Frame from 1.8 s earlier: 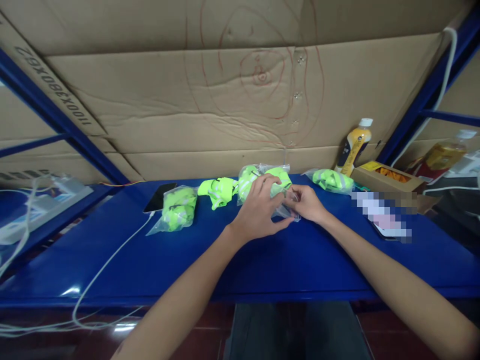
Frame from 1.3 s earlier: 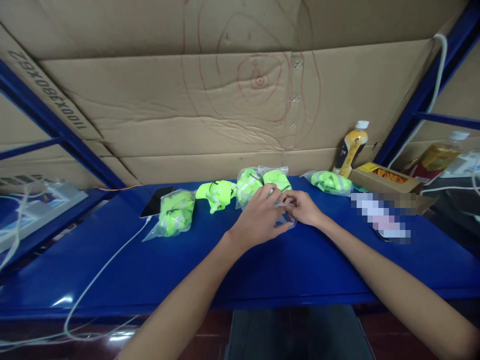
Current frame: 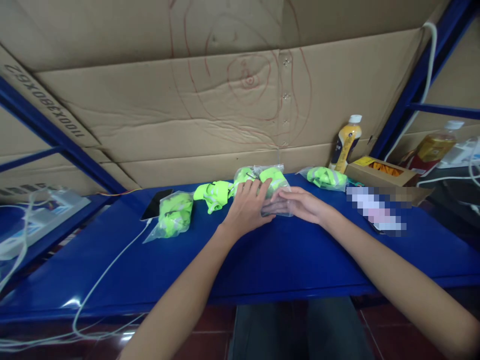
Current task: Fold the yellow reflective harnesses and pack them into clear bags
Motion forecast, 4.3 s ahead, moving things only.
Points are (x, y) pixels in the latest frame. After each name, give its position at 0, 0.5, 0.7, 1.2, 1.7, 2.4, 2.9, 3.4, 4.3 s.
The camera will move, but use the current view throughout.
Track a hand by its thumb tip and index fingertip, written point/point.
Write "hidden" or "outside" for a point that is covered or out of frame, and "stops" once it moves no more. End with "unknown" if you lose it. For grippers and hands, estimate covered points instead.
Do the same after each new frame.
yellow reflective harness: (214, 195) (214, 195) (214, 195) (207, 185) (295, 157) (274, 174) (275, 188) (270, 184) (271, 182)
empty clear plastic bag: (276, 203) (266, 209) (268, 216) (269, 215) (269, 211) (264, 215) stops
left hand: (272, 215)/(270, 181) (274, 218)/(265, 186) (283, 225)/(267, 190) (278, 219)/(273, 192) (276, 195)/(268, 175) (272, 189)/(263, 175) (253, 177)/(272, 180) (264, 185)/(260, 171) (266, 187)/(265, 182)
right hand: (278, 194)/(272, 200) (281, 176)/(285, 183) (248, 175)/(249, 175) (215, 190)/(214, 183) (293, 158)/(296, 151) (288, 170)/(276, 168) (287, 188)/(282, 158) (278, 192)/(281, 160) (283, 196)/(277, 159)

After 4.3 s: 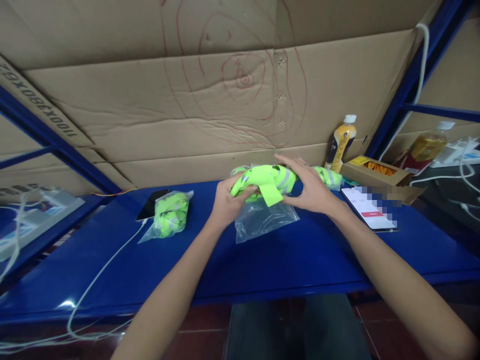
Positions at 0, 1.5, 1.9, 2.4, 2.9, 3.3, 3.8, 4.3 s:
yellow reflective harness: (264, 182) (248, 161) (262, 139) (257, 158) (262, 166) (268, 173) (264, 172) (271, 175)
left hand: (260, 187)/(259, 182) (244, 161)/(237, 149) (246, 134)/(249, 123) (263, 146)/(257, 133) (244, 155)/(257, 147) (269, 159)/(269, 132) (255, 150)/(257, 141) (266, 153)/(268, 139)
right hand: (277, 196)/(271, 159) (310, 156)/(298, 135) (275, 142)/(279, 137) (269, 140)/(262, 133) (282, 161)/(268, 135) (272, 154)/(274, 141) (282, 146)/(282, 140) (266, 140)/(274, 139)

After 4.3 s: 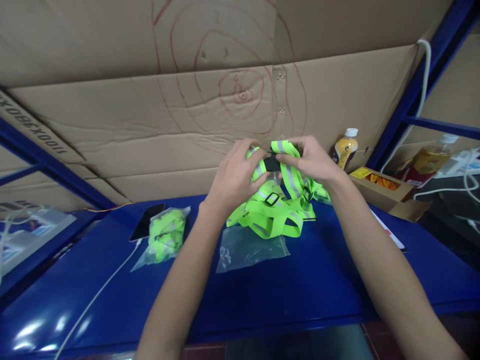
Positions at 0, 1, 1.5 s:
yellow reflective harness: (274, 200) (275, 205) (264, 207)
left hand: (267, 173)/(269, 159) (239, 148)/(229, 147) unknown
right hand: (267, 163)/(275, 159) (307, 128)/(324, 121) (316, 118)/(333, 127)

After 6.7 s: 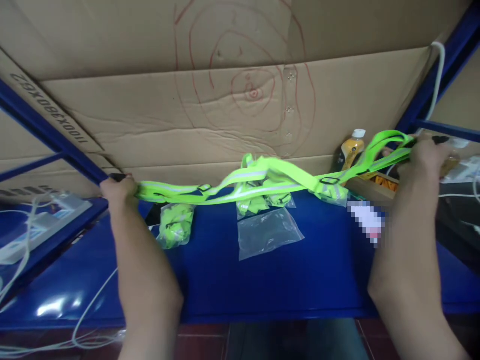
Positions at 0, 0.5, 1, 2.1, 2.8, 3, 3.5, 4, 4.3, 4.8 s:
yellow reflective harness: (266, 178) (262, 204) (267, 208) (271, 208) (267, 200) (273, 203) (269, 199) (276, 197) (272, 200) (270, 193)
right hand: (418, 127)/(425, 133) (424, 134)/(418, 132) (289, 172)/(285, 174) (273, 187)/(258, 140) (284, 175)/(277, 161) (292, 173)/(283, 174) (285, 162)/(283, 162) (289, 192)/(285, 173) (285, 178)/(286, 181) (278, 180)/(272, 163)

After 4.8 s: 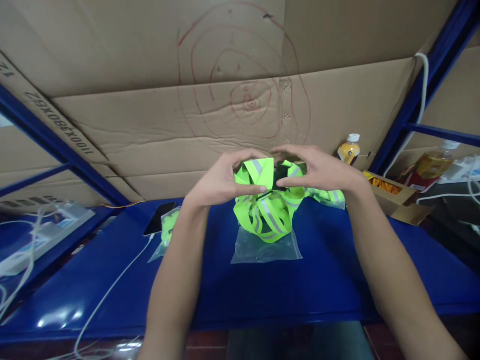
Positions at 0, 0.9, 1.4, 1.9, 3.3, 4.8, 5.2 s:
yellow reflective harness: (268, 198) (270, 192) (263, 186) (266, 187) (256, 181) (277, 176) (261, 168)
left hand: (273, 190)/(272, 163) (276, 175)/(273, 164) (273, 178)/(263, 164) (268, 186)/(266, 175) (257, 151)/(265, 167) (286, 192)/(276, 154) (259, 141)/(269, 161)
right hand: (275, 185)/(269, 169) (278, 178)/(279, 179) (270, 182)/(256, 154) unknown

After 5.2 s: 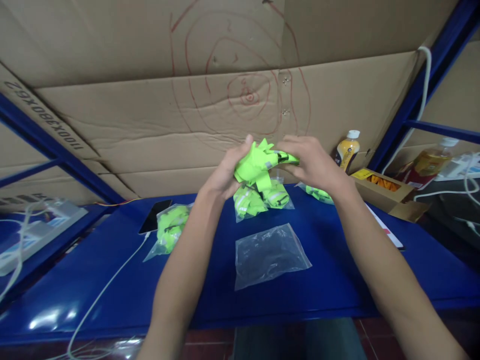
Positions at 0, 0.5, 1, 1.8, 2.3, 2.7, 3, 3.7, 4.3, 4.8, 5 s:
yellow reflective harness: (259, 164) (260, 161) (268, 161) (274, 211) (269, 208) (265, 209) (267, 212) (271, 212) stops
left hand: (258, 136)/(269, 157) (275, 153)/(265, 161) (261, 142)/(263, 142) (260, 191)/(271, 182) unknown
right hand: (273, 168)/(274, 165) (266, 148)/(264, 145) (269, 140)/(264, 146) (275, 201)/(276, 197) (272, 204)/(276, 196) (272, 202)/(270, 198) (274, 203)/(269, 193) (279, 206)/(276, 197) (275, 208)/(281, 201) (275, 210)/(275, 199) (269, 212)/(277, 207)

